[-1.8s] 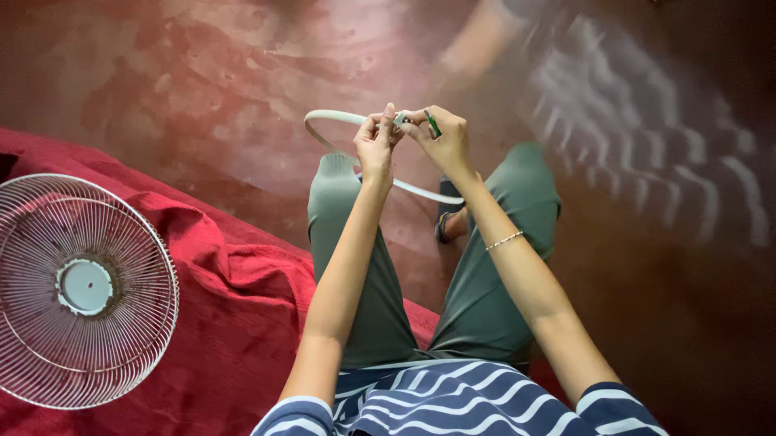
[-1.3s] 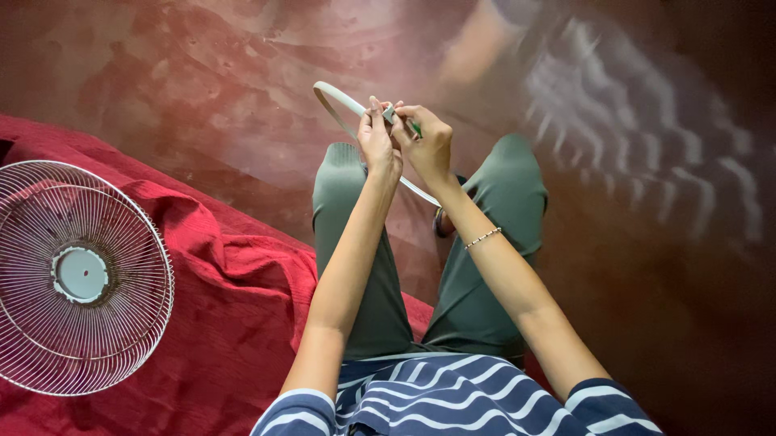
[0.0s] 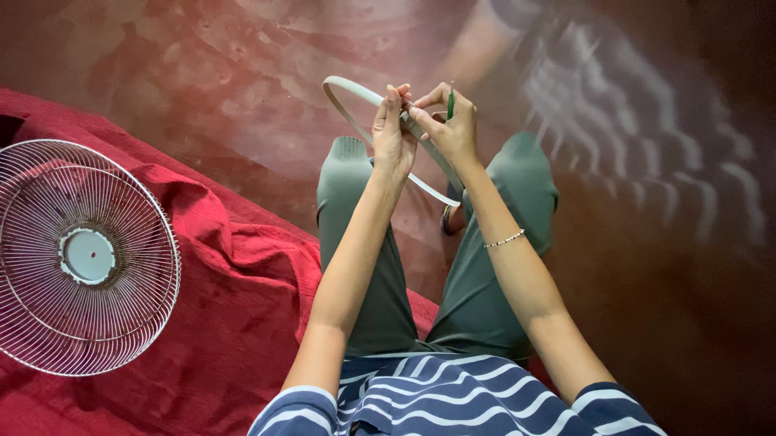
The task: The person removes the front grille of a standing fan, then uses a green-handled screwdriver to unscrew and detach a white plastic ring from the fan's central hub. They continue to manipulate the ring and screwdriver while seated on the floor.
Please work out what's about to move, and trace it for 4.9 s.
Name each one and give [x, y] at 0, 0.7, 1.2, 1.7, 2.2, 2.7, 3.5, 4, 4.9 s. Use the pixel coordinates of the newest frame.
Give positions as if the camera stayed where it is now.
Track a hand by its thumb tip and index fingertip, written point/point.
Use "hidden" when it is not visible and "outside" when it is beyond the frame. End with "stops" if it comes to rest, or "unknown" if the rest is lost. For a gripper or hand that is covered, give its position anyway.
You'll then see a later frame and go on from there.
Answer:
white plastic ring: [393, 139] [394, 139] [395, 139] [393, 139] [391, 138] [387, 140] [384, 141] [383, 141] [369, 138]
left hand: [387, 88]/[398, 85] [387, 91]/[404, 84] [391, 91]/[405, 85] [388, 92]/[403, 87] [393, 91]/[408, 91] [398, 95]/[405, 103] [396, 99]/[400, 96] [393, 96]/[401, 97] [401, 102]/[401, 97]
right hand: [414, 108]/[422, 108] [408, 109]/[413, 105] [415, 104]/[418, 100] [413, 104]/[417, 100] [414, 102]/[419, 97] [413, 102]/[417, 99] [411, 101]/[413, 95] stops

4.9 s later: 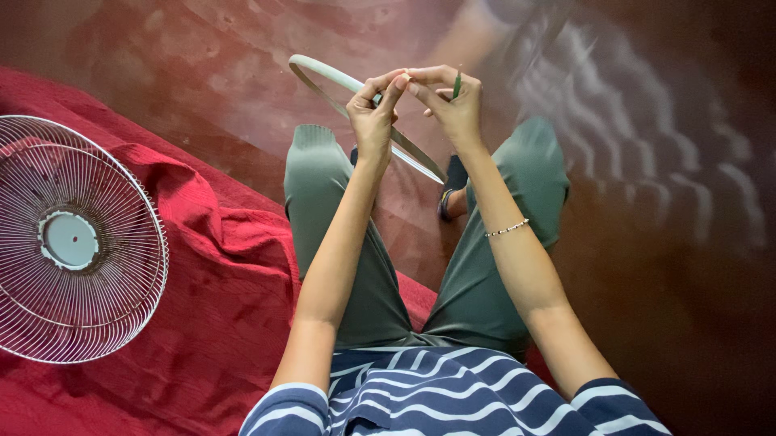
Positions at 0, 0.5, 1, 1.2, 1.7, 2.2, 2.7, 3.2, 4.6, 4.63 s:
white plastic ring: [367, 119] [366, 117] [378, 123] [387, 118] [402, 115] [408, 122] [399, 118] [413, 121] [414, 113] [415, 111]
green-handled screwdriver: [457, 85] [457, 84] [432, 96] [415, 106] [444, 89] [437, 81] [438, 79] [444, 81] [448, 101] [445, 101]
small metal screw: [406, 74] [405, 73] [403, 88] hidden hidden hidden hidden hidden [409, 91] [407, 91]
left hand: [402, 80]/[402, 74] [391, 73]/[402, 76] [348, 62]/[368, 60] [337, 47]/[356, 47] [369, 70]/[373, 87] [384, 95]/[385, 112] [410, 91]/[401, 97] [411, 99]/[398, 104] [370, 50]/[384, 58] [372, 51]/[386, 59]
right hand: [412, 83]/[412, 76] [412, 78]/[412, 70] [407, 85]/[413, 87] [402, 95]/[410, 90] [436, 67]/[446, 67] [429, 63]/[440, 62] [431, 58]/[441, 58] [438, 61]/[448, 61] [408, 93]/[411, 82] [406, 94]/[409, 82]

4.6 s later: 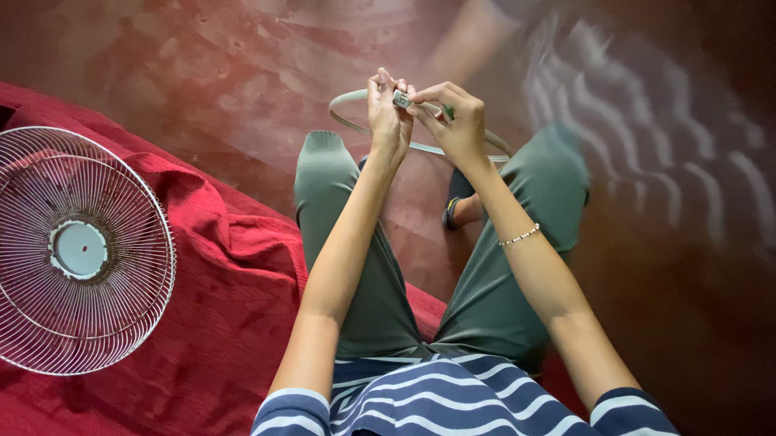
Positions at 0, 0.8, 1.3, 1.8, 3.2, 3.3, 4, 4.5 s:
white plastic ring: [418, 124] [412, 125] [411, 125] [413, 125] [407, 126] [403, 127] [402, 143] [412, 151]
green-handled screwdriver: [449, 111] [448, 102] [448, 102] [452, 94] [453, 102] [443, 101] [440, 113] [444, 112]
left hand: [377, 66]/[390, 74] [388, 64]/[399, 72] [390, 64]/[400, 74] [404, 69]/[407, 84] [376, 66]/[389, 79] [380, 68]/[393, 82] [399, 77]/[409, 88] [379, 73]/[391, 83]

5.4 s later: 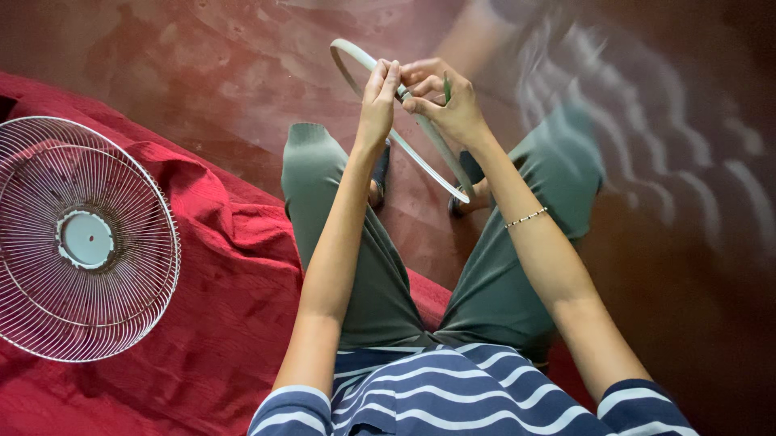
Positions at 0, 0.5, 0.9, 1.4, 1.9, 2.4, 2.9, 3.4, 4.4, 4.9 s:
white plastic ring: [404, 121] [411, 117] [402, 113] [417, 129] [419, 138] [407, 120] [402, 99] [401, 121] [406, 115] [402, 114]
green-handled screwdriver: [447, 92] [449, 98] [462, 106] [465, 106] [465, 101] [471, 98] [473, 92] [464, 100] [463, 94] [468, 108]
left hand: [394, 64]/[405, 77] [399, 67]/[405, 76] [384, 66]/[388, 72] [408, 83]/[421, 86] [409, 74]/[422, 76] [418, 74]/[425, 75] [417, 67]/[425, 66] [416, 70]/[422, 71] [401, 59]/[414, 61] [393, 54]/[405, 55]
right hand: [403, 106]/[408, 78] [408, 117]/[410, 98] [420, 123]/[422, 107] [424, 113]/[424, 97] [434, 103]/[421, 84] [435, 102]/[440, 86] [435, 96]/[448, 96] [429, 103]/[443, 106] [426, 95]/[451, 96] [456, 89]/[461, 75]

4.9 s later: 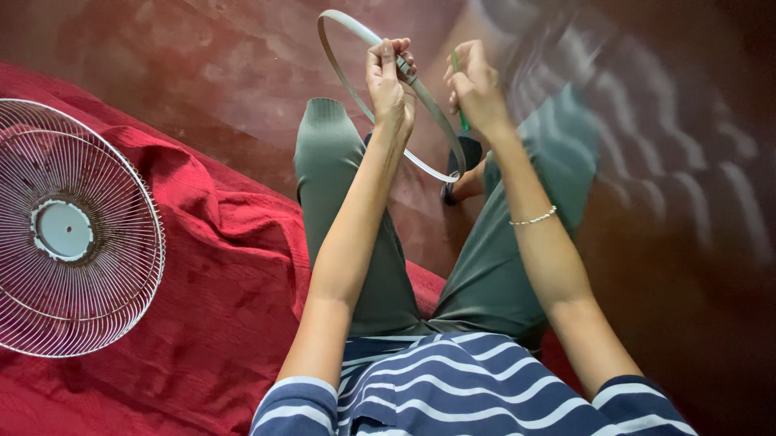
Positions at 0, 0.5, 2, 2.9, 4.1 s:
green-handled screwdriver: [460, 90] [435, 91] [423, 94] [419, 94] [425, 94]
left hand: [382, 32]/[394, 33] [374, 35]/[384, 35] [387, 44]/[399, 51] [385, 54]/[395, 55] [399, 58]/[398, 54]
right hand: [447, 69]/[452, 54] [429, 95]/[422, 77] [415, 95]/[416, 58] [406, 82]/[403, 61] [412, 82]/[411, 62]

